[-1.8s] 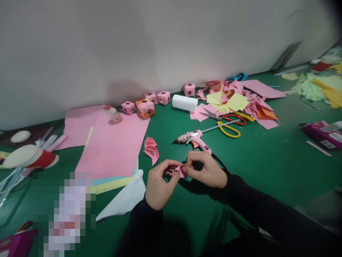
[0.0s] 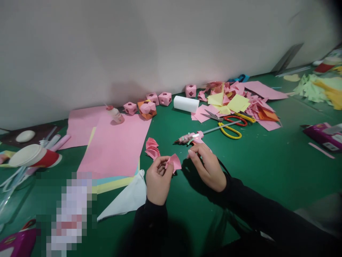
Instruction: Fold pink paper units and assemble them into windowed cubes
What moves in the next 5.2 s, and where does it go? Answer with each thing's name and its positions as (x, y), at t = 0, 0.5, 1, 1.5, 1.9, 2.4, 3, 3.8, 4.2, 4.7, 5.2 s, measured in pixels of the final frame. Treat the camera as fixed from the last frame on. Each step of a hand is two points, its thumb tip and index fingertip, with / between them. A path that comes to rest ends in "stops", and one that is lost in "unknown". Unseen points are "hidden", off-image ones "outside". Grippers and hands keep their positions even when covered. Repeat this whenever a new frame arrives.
folded pink paper unit: (174, 163) (174, 163) (172, 162) (172, 162) (173, 163) (178, 165) (178, 167) (167, 160) (162, 159) (160, 158) (163, 157)
left hand: (174, 162)/(172, 160) (173, 162)/(172, 161) (172, 162)/(170, 161) (172, 162)/(170, 161) (173, 162)/(171, 160) (178, 165)/(177, 162) (178, 164)/(174, 156) (167, 160)/(164, 159) (161, 159)/(160, 156) stops
right hand: (192, 153)/(189, 159) (184, 159)/(183, 161) (189, 159)/(189, 165) (193, 156)/(196, 167) (187, 154)/(194, 169) (181, 167)/(184, 172) (180, 161)/(181, 165) (193, 144)/(194, 152) (191, 151)/(200, 145) (191, 147)/(196, 138) (193, 149)/(205, 146)

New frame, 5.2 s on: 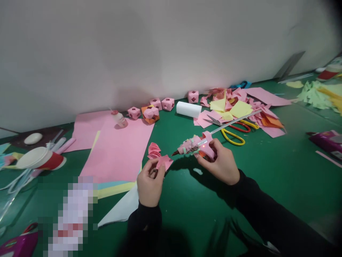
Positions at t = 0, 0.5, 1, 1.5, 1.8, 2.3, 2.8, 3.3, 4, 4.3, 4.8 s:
left hand: (164, 163)/(161, 163) (166, 165)/(164, 164) (167, 166)/(167, 164) (167, 166)/(167, 163) (167, 166)/(167, 164) stops

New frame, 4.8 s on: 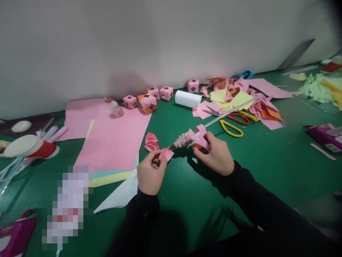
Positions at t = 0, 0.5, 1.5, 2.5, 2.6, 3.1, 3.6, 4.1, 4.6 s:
folded pink paper unit: (167, 154) (168, 155) (168, 156) (167, 156) (167, 156) (171, 159) (177, 163) stops
left hand: (165, 155)/(165, 155) (167, 156)/(168, 155) (167, 157)/(167, 156) (167, 157)/(166, 157) (167, 158)/(167, 157) (171, 156)/(174, 154) (176, 162)/(180, 160) (177, 163)/(179, 161) (175, 161)/(175, 162)
right hand: (194, 147)/(204, 145) (194, 146)/(204, 144) (195, 147)/(204, 145) (193, 144)/(203, 143) (194, 141)/(203, 139) (199, 133)/(207, 136) (183, 156)/(185, 161) (180, 159)/(184, 163) (177, 161)/(177, 164)

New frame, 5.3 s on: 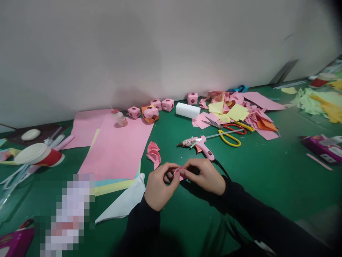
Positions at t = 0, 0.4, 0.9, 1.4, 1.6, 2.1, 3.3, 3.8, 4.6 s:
folded pink paper unit: (179, 173) (180, 173) (180, 172) (180, 172) (181, 169) (183, 169) (179, 163) stops
left hand: (178, 172)/(180, 170) (179, 172)/(182, 170) (179, 170)/(182, 169) (180, 171)/(182, 168) (182, 173)/(184, 168) (184, 173)/(185, 170) (181, 168)/(178, 164) stops
right hand: (180, 170)/(181, 175) (181, 169)/(184, 176) (182, 169)/(186, 176) (182, 168)/(188, 175) (183, 166)/(190, 173) (182, 169)/(190, 173) (187, 160)/(184, 160) (193, 153)/(192, 163) (188, 158)/(189, 163)

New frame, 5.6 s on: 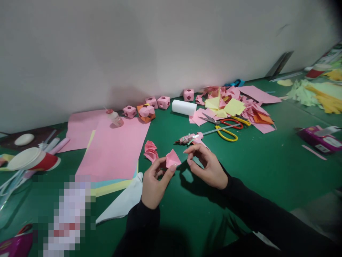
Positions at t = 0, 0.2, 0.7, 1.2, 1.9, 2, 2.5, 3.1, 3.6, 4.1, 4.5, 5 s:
folded pink paper unit: (173, 159) (173, 159) (173, 160) (173, 159) (180, 164) (180, 164) (177, 162) (178, 168) stops
left hand: (175, 165)/(171, 162) (175, 165)/(171, 162) (175, 165)/(172, 162) (176, 165)/(172, 163) (184, 171)/(181, 166) (183, 170)/(181, 165) (181, 168)/(177, 163) (177, 163)/(177, 164) (173, 162)/(173, 166) stops
right hand: (188, 161)/(185, 154) (189, 162)/(186, 155) (184, 162)/(181, 162) (190, 159)/(195, 166) (179, 163)/(181, 164) (180, 162)/(180, 164) (183, 157)/(180, 161) (182, 163)/(179, 166) (184, 157)/(181, 162) (181, 161)/(180, 164) (180, 161)/(180, 166) (183, 157)/(183, 164)

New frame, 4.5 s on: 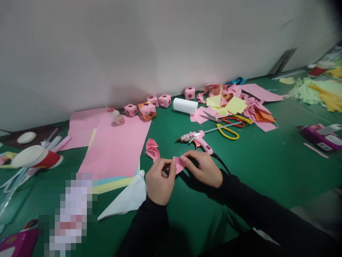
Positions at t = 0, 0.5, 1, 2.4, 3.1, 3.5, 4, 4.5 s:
left hand: (174, 161)/(174, 166) (174, 161)/(174, 167) (175, 162)/(175, 168) (176, 161)/(176, 166) (179, 163)/(179, 160) (175, 162)/(178, 159) (177, 162)/(179, 162) (175, 162)/(176, 161)
right hand: (181, 159)/(181, 163) (185, 155)/(184, 161) (184, 159)/(185, 163) (182, 161)/(184, 167) (180, 158)/(186, 161) (177, 164)/(179, 172) (180, 159)/(179, 160) (181, 158)/(183, 164)

